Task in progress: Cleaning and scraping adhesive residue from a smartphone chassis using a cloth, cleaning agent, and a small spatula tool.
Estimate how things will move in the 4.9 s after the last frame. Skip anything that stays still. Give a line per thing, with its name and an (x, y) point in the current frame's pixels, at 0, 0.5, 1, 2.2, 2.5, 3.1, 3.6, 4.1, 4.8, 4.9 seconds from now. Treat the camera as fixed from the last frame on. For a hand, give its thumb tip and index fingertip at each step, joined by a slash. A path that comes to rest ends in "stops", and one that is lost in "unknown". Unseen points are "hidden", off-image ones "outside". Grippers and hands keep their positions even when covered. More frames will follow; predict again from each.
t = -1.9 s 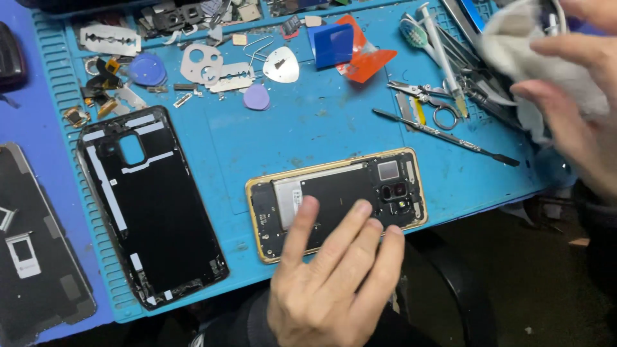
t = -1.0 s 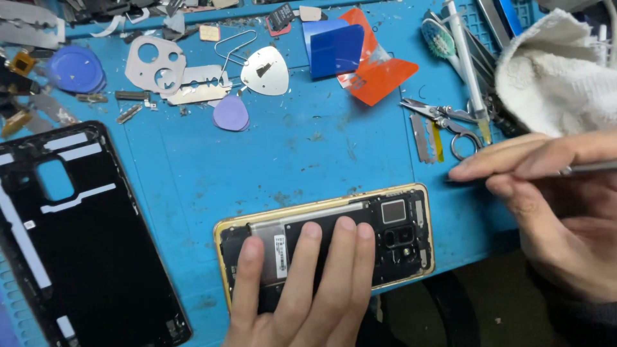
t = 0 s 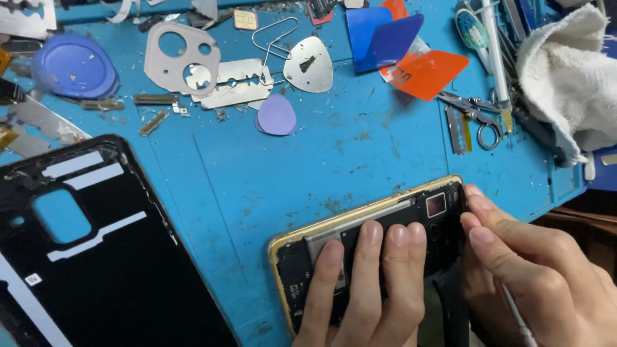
gold-framed smartphone chassis: (369, 258) (374, 255) (376, 246) (377, 248) (379, 252) (380, 254) (386, 248) stops
thin metal spatula tool: (505, 289) (522, 281) (529, 268) (597, 244) (580, 268) (553, 312) (616, 237) (612, 214) (597, 260) (596, 279)
left hand: (396, 244)/(421, 225) (399, 237)/(421, 228) (400, 238)/(418, 224) (408, 260)/(431, 227) (413, 263)/(433, 231) (406, 263)/(434, 239) (411, 260)/(436, 233) (418, 270)/(440, 233) (407, 257)/(434, 230) (405, 260)/(439, 232)
right hand: (460, 221)/(482, 237) (471, 263)/(474, 234) (477, 253)/(472, 218) (515, 230)/(509, 225) (500, 222)/(504, 226) (490, 234)/(483, 233) (525, 218)/(518, 215) (519, 206)/(534, 198) (486, 208)/(516, 227) (489, 200)/(527, 232)

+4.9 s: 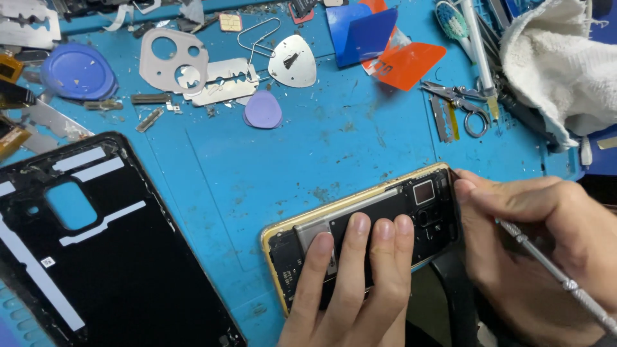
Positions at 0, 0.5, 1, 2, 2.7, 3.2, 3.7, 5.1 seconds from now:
thin metal spatula tool: (540, 255) (509, 298) (511, 319) (506, 179) (483, 175) (476, 181) (468, 185) (376, 241)
left hand: (383, 249)/(412, 220) (387, 258)/(411, 230) (388, 260)/(409, 232) (393, 228)/(409, 227) (398, 223)/(397, 229) (394, 227)/(401, 234) (405, 245)/(409, 229) (394, 262)/(387, 254)
right hand: (464, 186)/(499, 215) (465, 243)/(458, 211) (467, 268)/(460, 238) (450, 203)/(458, 202) (429, 197)/(448, 188) (428, 200)/(434, 201) (421, 204)/(425, 201) (323, 283)/(342, 273)

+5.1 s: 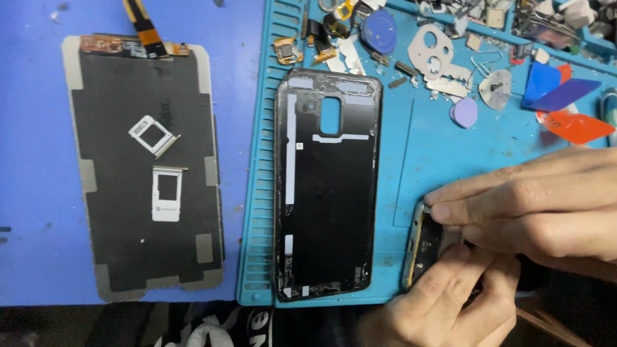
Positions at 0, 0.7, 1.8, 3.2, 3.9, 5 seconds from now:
gold-framed smartphone chassis: (482, 247) (480, 242) (485, 243) (499, 244) (536, 266) (478, 301)
thin metal spatula tool: (540, 236) (549, 244) (559, 254) hidden outside (613, 263)
left hand: (508, 272)/(503, 265) (495, 275)/(504, 267) (499, 275)/(510, 262) (527, 290)/(548, 269) (549, 298)/outside (482, 304)/(497, 304)
right hand: (472, 255)/(487, 254) (470, 232)/(477, 238) (473, 243)/(468, 237) (589, 207)/(565, 201) outside (575, 241)/(597, 241)

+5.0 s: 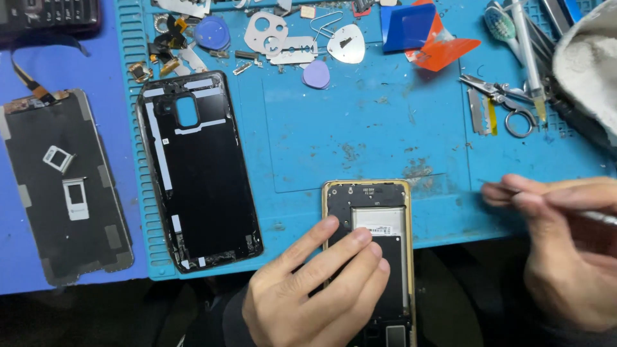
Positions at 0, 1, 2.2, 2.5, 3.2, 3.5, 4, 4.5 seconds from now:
gold-framed smartphone chassis: (369, 270) (356, 260) (348, 265) (347, 264) (343, 264) (339, 264) (333, 264) (339, 271)
thin metal spatula tool: (578, 209) (503, 257) (475, 259) (479, 257) (471, 243) (472, 241) (453, 261) (441, 286)
left hand: (377, 272)/(386, 270) (369, 272)/(368, 266) (360, 269)/(349, 287) (358, 272)/(350, 286) (358, 273)/(356, 278) (354, 273)/(354, 275) (349, 279)/(349, 281) (349, 284)/(343, 291)
right hand: (532, 194)/(553, 187) (460, 239)/(427, 215) (437, 245)/(418, 231) (439, 244)/(423, 236) (428, 236)/(413, 229) (430, 228)/(409, 230) (412, 254)/(403, 237) (395, 259)/(390, 239)

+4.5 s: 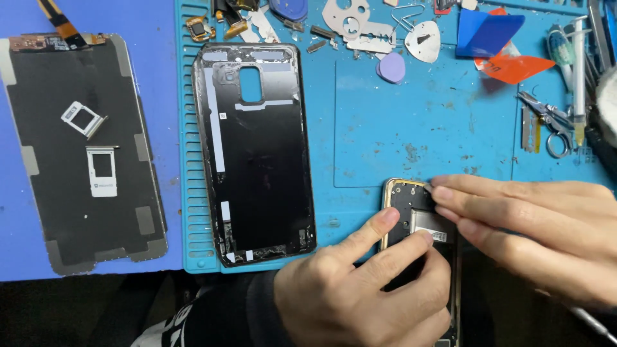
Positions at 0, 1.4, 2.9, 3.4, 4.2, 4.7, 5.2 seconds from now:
gold-framed smartphone chassis: (420, 266) (411, 269) (391, 276) (471, 243) (452, 235) (457, 233) (461, 236)
thin metal spatula tool: (530, 284) (499, 273) (585, 183) outside (573, 265) (594, 246) (616, 249)
left hand: (437, 281)/(425, 287) (436, 287)/(427, 282) (378, 331)/(402, 321) (470, 295)/(495, 285) (446, 262)/(467, 257) (450, 262)/(470, 261) (449, 274)/(472, 268)
right hand: (471, 255)/(462, 234) (447, 257)/(437, 228) (553, 171)/(578, 166) (572, 223)/outside (527, 215)/(525, 223) (532, 223)/(526, 217) (577, 227)/(537, 197)

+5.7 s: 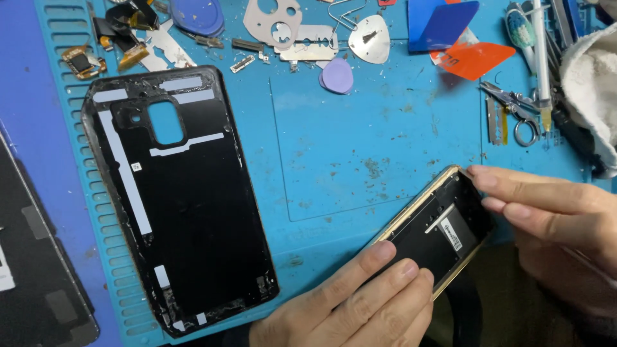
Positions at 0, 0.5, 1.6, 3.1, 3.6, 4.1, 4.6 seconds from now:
gold-framed smartphone chassis: (416, 255) (411, 258) (414, 257) (409, 251) (413, 254) (407, 253) (406, 262)
thin metal spatula tool: (564, 249) (562, 196) (567, 229) (542, 244) (544, 244) (516, 269) (557, 194)
left hand: (411, 296)/(430, 294) (408, 299)/(423, 302) (411, 299)/(429, 297) (403, 289)/(421, 288) (404, 301)/(423, 296) (414, 297)/(420, 297) (415, 304)/(422, 304)
right hand: (514, 217)/(490, 195) (508, 195)/(510, 203) (502, 213)/(514, 203) (481, 202)/(483, 211) (486, 208)/(472, 196) (461, 207)/(473, 218) (497, 194)/(507, 203)

